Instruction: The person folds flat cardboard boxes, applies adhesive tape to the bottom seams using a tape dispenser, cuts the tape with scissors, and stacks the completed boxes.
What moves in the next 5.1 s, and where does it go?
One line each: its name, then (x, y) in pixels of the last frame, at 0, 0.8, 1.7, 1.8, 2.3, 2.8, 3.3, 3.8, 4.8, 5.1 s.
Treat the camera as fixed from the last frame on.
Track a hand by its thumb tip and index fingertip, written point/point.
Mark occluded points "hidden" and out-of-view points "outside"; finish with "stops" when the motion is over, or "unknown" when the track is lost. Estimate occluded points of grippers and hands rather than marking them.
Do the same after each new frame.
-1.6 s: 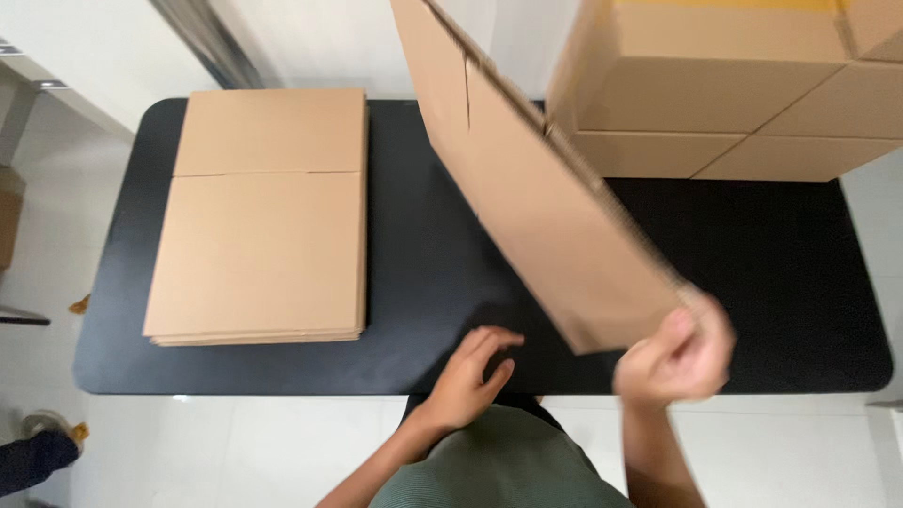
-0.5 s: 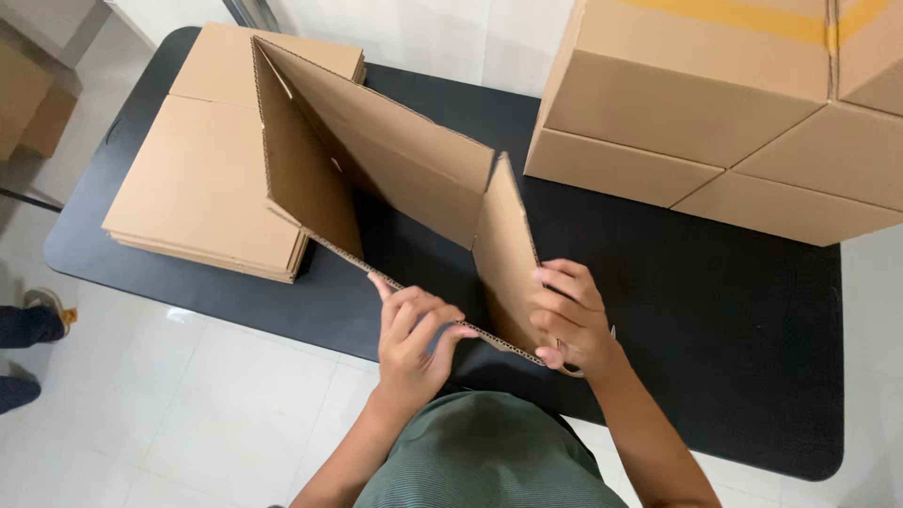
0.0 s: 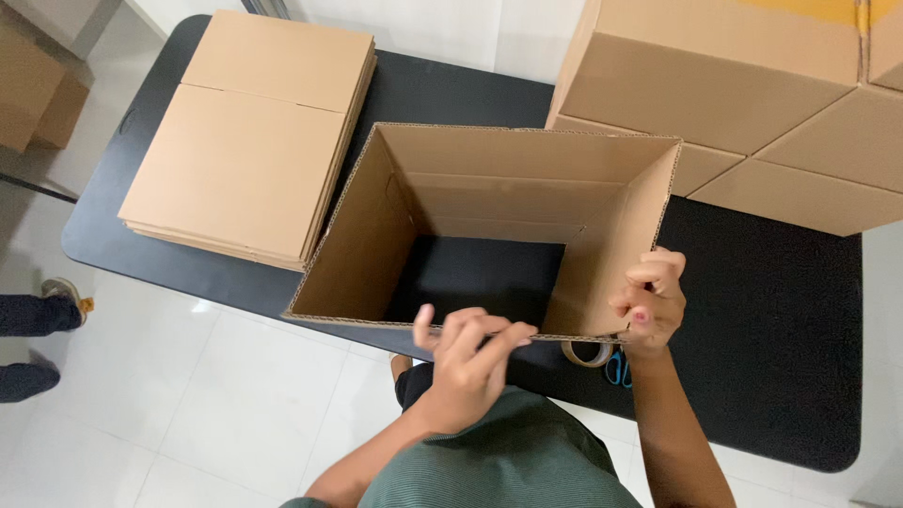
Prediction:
brown cardboard box: (487, 233) (474, 219) (458, 227) (459, 225) (468, 226) (469, 219) (475, 230) (483, 230) (481, 231) (475, 232)
roll of brown packing tape: (587, 349) (587, 349) (587, 349) (587, 349) (587, 349) (587, 349) (587, 349) (587, 349) (663, 298) (550, 225)
left hand: (498, 330)/(531, 332) (268, 278)/(347, 232) (238, 282)/(373, 283) (222, 307)/(372, 285) (379, 247)/(392, 213) (495, 349)/(491, 243) (507, 333)/(481, 227) (511, 292)/(504, 230) (498, 260)/(501, 226) (476, 256)/(488, 221)
right hand: (644, 308)/(615, 315) (627, 311)/(607, 328) (564, 267)/(539, 257) (574, 266)/(544, 257) (539, 259)/(575, 220) (520, 165)/(549, 105) (508, 256)/(501, 229) (535, 297)/(531, 269) (692, 314)/(684, 299) (534, 268)/(563, 218)

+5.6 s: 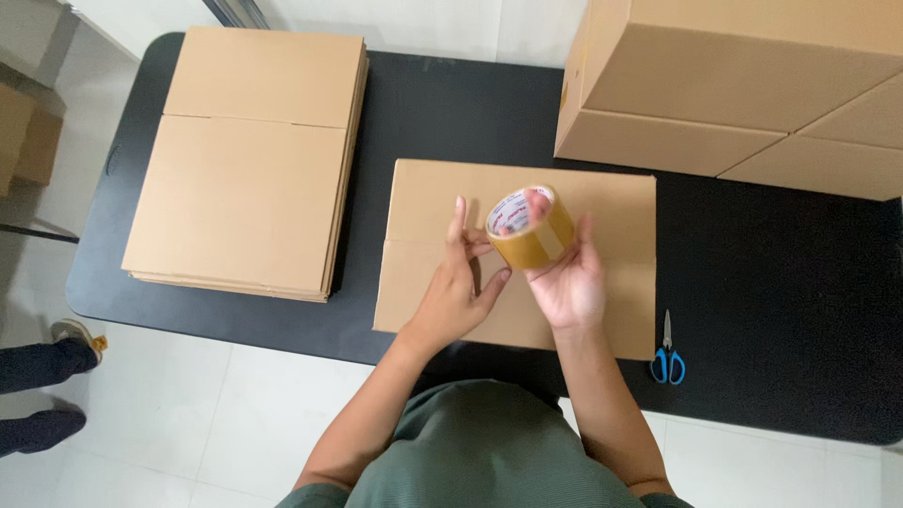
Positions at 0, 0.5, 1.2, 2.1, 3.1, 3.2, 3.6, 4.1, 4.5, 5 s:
roll of brown packing tape: (529, 227) (516, 220) stops
left hand: (504, 275)/(455, 200) (515, 268)/(492, 243) (510, 265)/(507, 235) (517, 253)/(513, 252) (516, 249)/(509, 232) (517, 248)/(509, 233) (510, 245)/(510, 220) (510, 243)/(510, 230) (509, 246)/(509, 233) (507, 243)/(502, 236)
right hand: (586, 212)/(554, 197) (562, 226)/(537, 203) (500, 255)/(505, 261) (500, 263)/(505, 267) (491, 251)/(502, 247) (493, 248)/(501, 244) (493, 245)/(500, 238) (490, 251)/(499, 239) (487, 251)/(496, 238) (492, 254)/(503, 245)

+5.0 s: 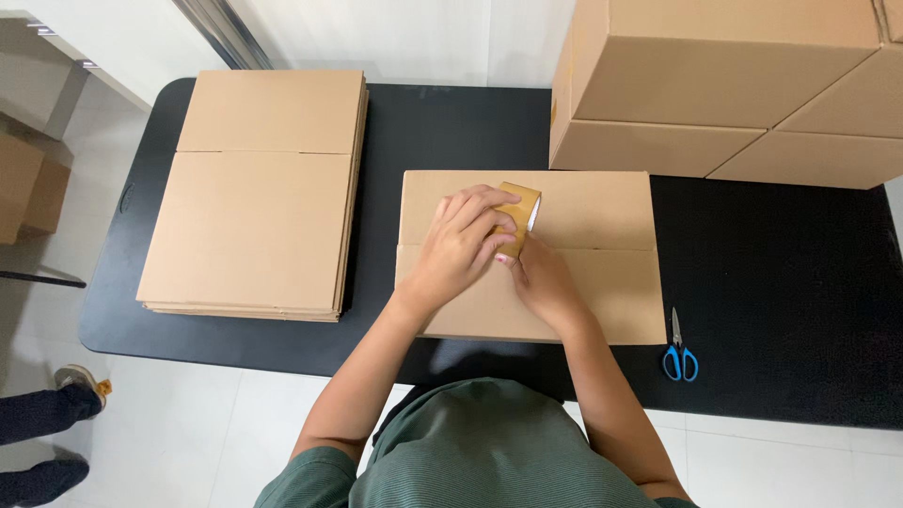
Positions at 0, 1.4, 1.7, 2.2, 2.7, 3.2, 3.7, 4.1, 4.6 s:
roll of brown packing tape: (516, 217) (503, 240) (523, 233) (533, 239) (530, 235) (533, 234) (548, 230) (754, 244) (751, 249)
left hand: (515, 237)/(509, 232) (364, 218)/(332, 222) (323, 241)/(299, 239) (352, 238)/(328, 235) (415, 255)/(399, 249) (379, 258)/(392, 224) (475, 328)/(451, 197) (482, 325)/(459, 197) (489, 324)/(464, 205)
right hand: (499, 253)/(509, 245) (549, 250)/(542, 218) (573, 248)/(561, 204) (583, 235)/(576, 219) (582, 232)/(573, 217) (583, 241)/(575, 219) (580, 241)/(570, 219) (770, 245)/(751, 227) (736, 258)/(729, 238)

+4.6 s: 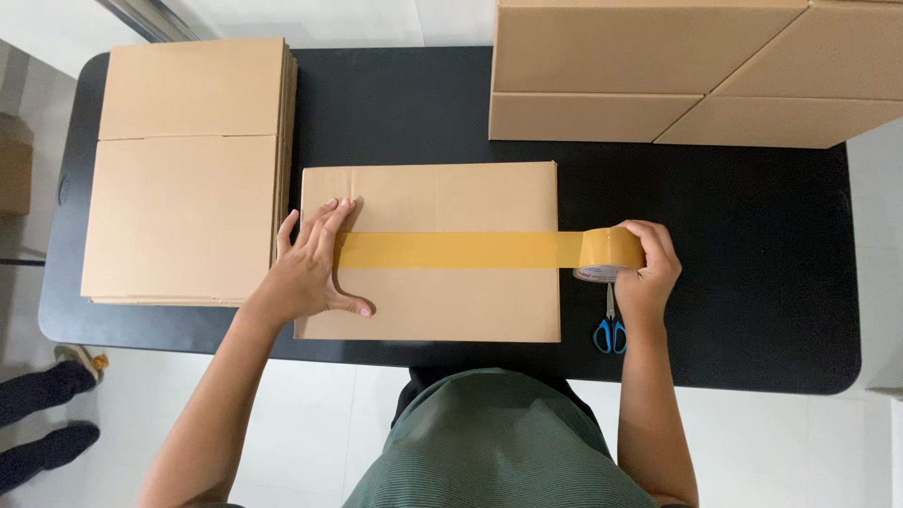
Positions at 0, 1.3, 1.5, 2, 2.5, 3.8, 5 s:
roll of brown packing tape: (610, 253) (591, 258) (593, 259) (606, 266) (573, 262) (653, 261) (737, 339)
blue-handled scissors: (610, 322) (610, 322) (610, 322) (611, 318) (625, 311) (613, 324) (565, 286)
left hand: (377, 324)/(346, 203) (637, 345)/(575, 263) (625, 340)/(586, 261) (587, 298)/(594, 250) (614, 255)/(613, 236) (656, 266)/(680, 251) (723, 374)/(762, 373)
right hand: (630, 246)/(619, 228) (596, 262)/(590, 231) (592, 258)/(590, 232) (607, 341)/(626, 336) (598, 315)/(606, 315) (619, 332)/(589, 340) (566, 311)/(565, 316)

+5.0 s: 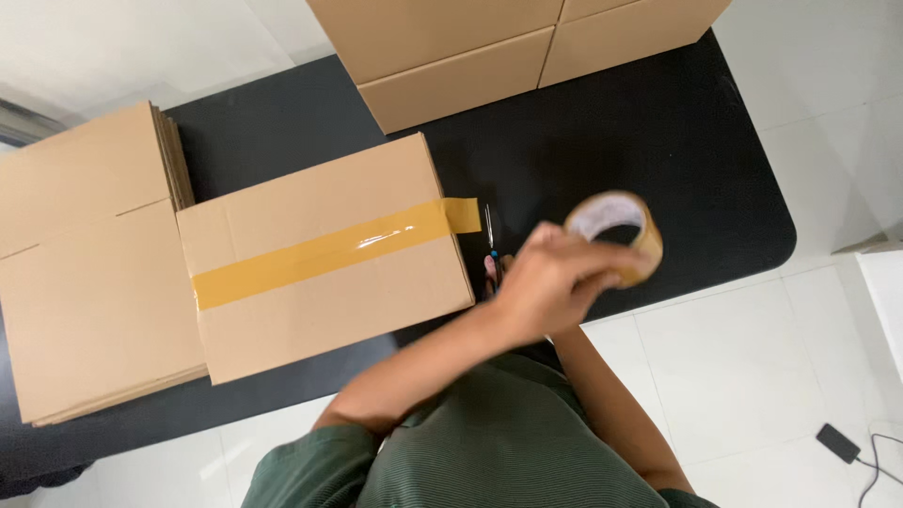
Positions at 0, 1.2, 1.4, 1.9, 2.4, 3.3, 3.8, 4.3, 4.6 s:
brown cardboard box: (322, 258) (322, 258) (322, 258) (330, 256) (325, 255) (246, 239) (285, 284) (308, 265) (310, 261)
roll of brown packing tape: (614, 238) (537, 274) stops
blue-handled scissors: (492, 251) (568, 254) stops
left hand: (613, 276)/(638, 262) (553, 364)/(544, 363) (427, 304)/(404, 268) (281, 278)/(215, 267) (236, 299)/(209, 285) (112, 338)/(142, 284) (152, 351)/(176, 290) (244, 313)/(278, 297) (299, 373)/(310, 309)
right hand: (501, 274)/(503, 279) (480, 209)/(478, 218) (464, 214)/(462, 225) (458, 216)/(457, 229) (471, 221)/(485, 204) (497, 185)/(414, 179) (451, 227)/(447, 223) (409, 271)/(398, 236) (415, 268)/(400, 236)

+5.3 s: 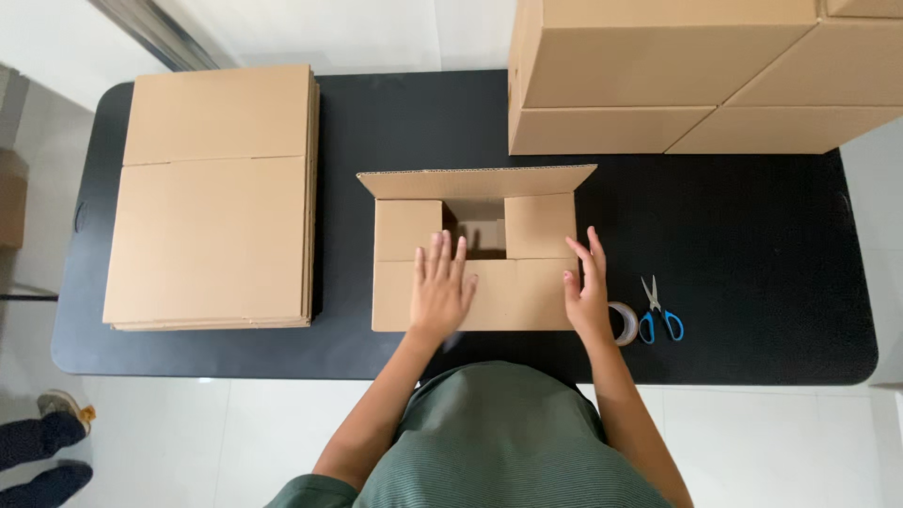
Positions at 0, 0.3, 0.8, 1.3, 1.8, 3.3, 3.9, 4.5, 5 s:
roll of brown packing tape: (619, 323) (619, 323) (619, 323) (619, 323) (608, 323) (470, 258) (470, 256) (468, 256) (462, 255)
left hand: (476, 277)/(464, 239) (496, 306)/(496, 265) (499, 305)/(466, 260) (499, 302)/(476, 254) (495, 292)/(478, 252) (434, 274)/(436, 239) (427, 262)/(427, 241) (428, 260)/(422, 237) (428, 255)/(428, 254)
right hand: (568, 274)/(569, 239) (544, 241)/(557, 196) (503, 258)/(486, 232) (503, 296)/(494, 265) (630, 352)/(617, 333) (468, 258)/(465, 259) (460, 258)/(451, 249) (453, 257)/(445, 250) (445, 262)/(446, 249)

